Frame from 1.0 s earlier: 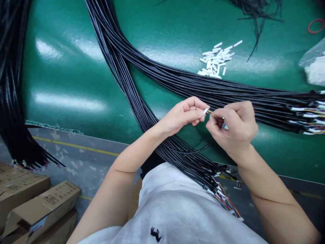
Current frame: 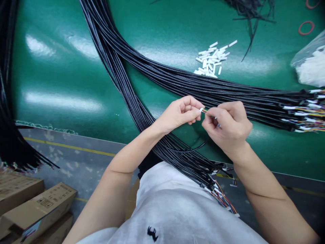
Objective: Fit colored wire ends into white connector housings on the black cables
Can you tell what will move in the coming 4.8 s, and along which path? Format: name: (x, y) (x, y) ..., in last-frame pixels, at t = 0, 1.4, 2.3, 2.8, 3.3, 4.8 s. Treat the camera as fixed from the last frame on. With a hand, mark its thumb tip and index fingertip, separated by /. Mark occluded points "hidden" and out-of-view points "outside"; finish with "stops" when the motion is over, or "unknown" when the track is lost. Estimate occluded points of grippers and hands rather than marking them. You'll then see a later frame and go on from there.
white connector housing: (202, 110) (201, 110) (196, 105) (195, 105) (196, 105) (201, 109)
left hand: (208, 110)/(201, 110) (206, 113)/(201, 109) (198, 107)/(199, 102) (197, 107)/(198, 102) (198, 106)/(199, 103) (207, 110)/(204, 106)
right hand: (212, 112)/(206, 114) (210, 113)/(204, 114) (220, 99)/(217, 104) (216, 100)/(216, 103) (208, 110)/(218, 111) (209, 113)/(207, 117)

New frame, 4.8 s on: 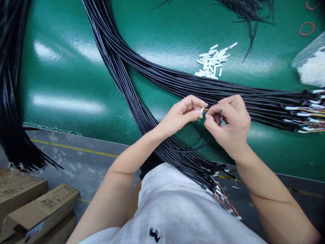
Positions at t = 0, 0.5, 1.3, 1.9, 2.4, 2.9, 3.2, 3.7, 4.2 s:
white connector housing: (202, 110) (202, 111) (197, 107) (197, 106) (197, 106) (200, 107) (201, 108) stops
left hand: (208, 111)/(205, 107) (209, 113)/(204, 108) (204, 108)/(201, 104) (201, 107)/(200, 104) (202, 107)/(200, 104) (209, 108)/(201, 108) (211, 113)/(203, 113) (207, 110)/(207, 105) (208, 113)/(205, 107)
right hand: (210, 114)/(208, 118) (208, 114)/(207, 118) (210, 110)/(214, 108) (218, 102)/(221, 109) (214, 106)/(214, 104) (210, 112)/(211, 107) (204, 118)/(207, 113) (209, 115)/(209, 117) (210, 115)/(209, 118)

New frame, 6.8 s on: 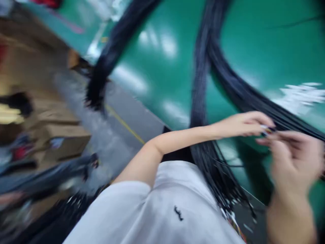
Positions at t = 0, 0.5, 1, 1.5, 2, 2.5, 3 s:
black cable with colored wire ends: (246, 166) (253, 168) (251, 168) (252, 168) (255, 170) (266, 209) (272, 208)
white connector housing: (265, 129) (260, 134) (259, 135) (258, 136) (270, 137) outside outside
left hand: (272, 134)/(278, 131) (281, 137)/(276, 133) (281, 139)/(272, 133) (284, 144)/(271, 135) (280, 142)/(277, 133) (251, 151)/(256, 148) (229, 141)/(227, 138)
right hand: (267, 137)/(269, 135) (275, 142)/(274, 145) (274, 143)/(268, 146) (272, 143)/(268, 146) (275, 150)/(275, 145) outside (306, 243)/(294, 224)

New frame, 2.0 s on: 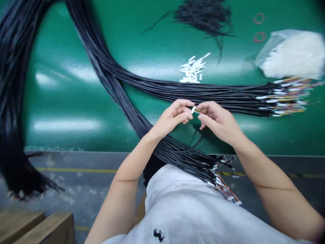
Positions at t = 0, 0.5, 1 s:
black cable with colored wire ends: (199, 141) (221, 162) (226, 157)
white connector housing: (193, 109) (254, 184) (264, 161)
left hand: (191, 113)/(191, 105) (186, 130)/(189, 125) (175, 130)/(175, 127)
right hand: (198, 118)/(196, 114) (318, 110)/(304, 113) (253, 163)/(245, 154)

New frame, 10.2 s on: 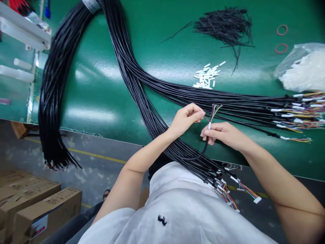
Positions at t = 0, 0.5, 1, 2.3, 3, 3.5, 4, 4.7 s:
black cable with colored wire ends: (205, 148) hidden hidden (218, 135) (210, 138) (211, 138) (210, 138) (211, 132)
white connector housing: hidden hidden hidden (206, 101) (204, 108) (205, 109) (206, 110) hidden

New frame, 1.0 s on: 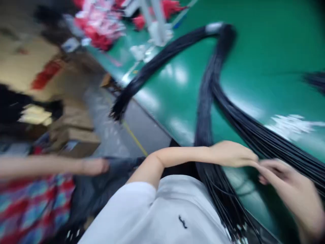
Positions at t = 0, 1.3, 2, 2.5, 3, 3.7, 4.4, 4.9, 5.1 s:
black cable with colored wire ends: hidden (291, 194) (275, 189) (275, 189) (276, 189) (280, 184) (279, 185) (276, 185) (279, 186)
white connector housing: hidden (292, 152) (281, 157) (282, 158) (284, 161) hidden hidden hidden hidden
left hand: (262, 173)/(252, 173) (305, 155)/(291, 151) (282, 159)/(286, 157) (286, 162)/(285, 158) (293, 167)/(286, 161) (282, 152)/(276, 151) (280, 150)/(275, 150) (282, 150)/(276, 150) (287, 153)/(278, 151)
right hand: (252, 163)/(252, 168) (305, 166)/(303, 169) (292, 164)/(292, 167) (292, 165)/(291, 166) (290, 166)/(288, 168) (314, 159)/(302, 160) (318, 161)/(311, 164) (308, 165)/(312, 169) (294, 164)/(294, 164)

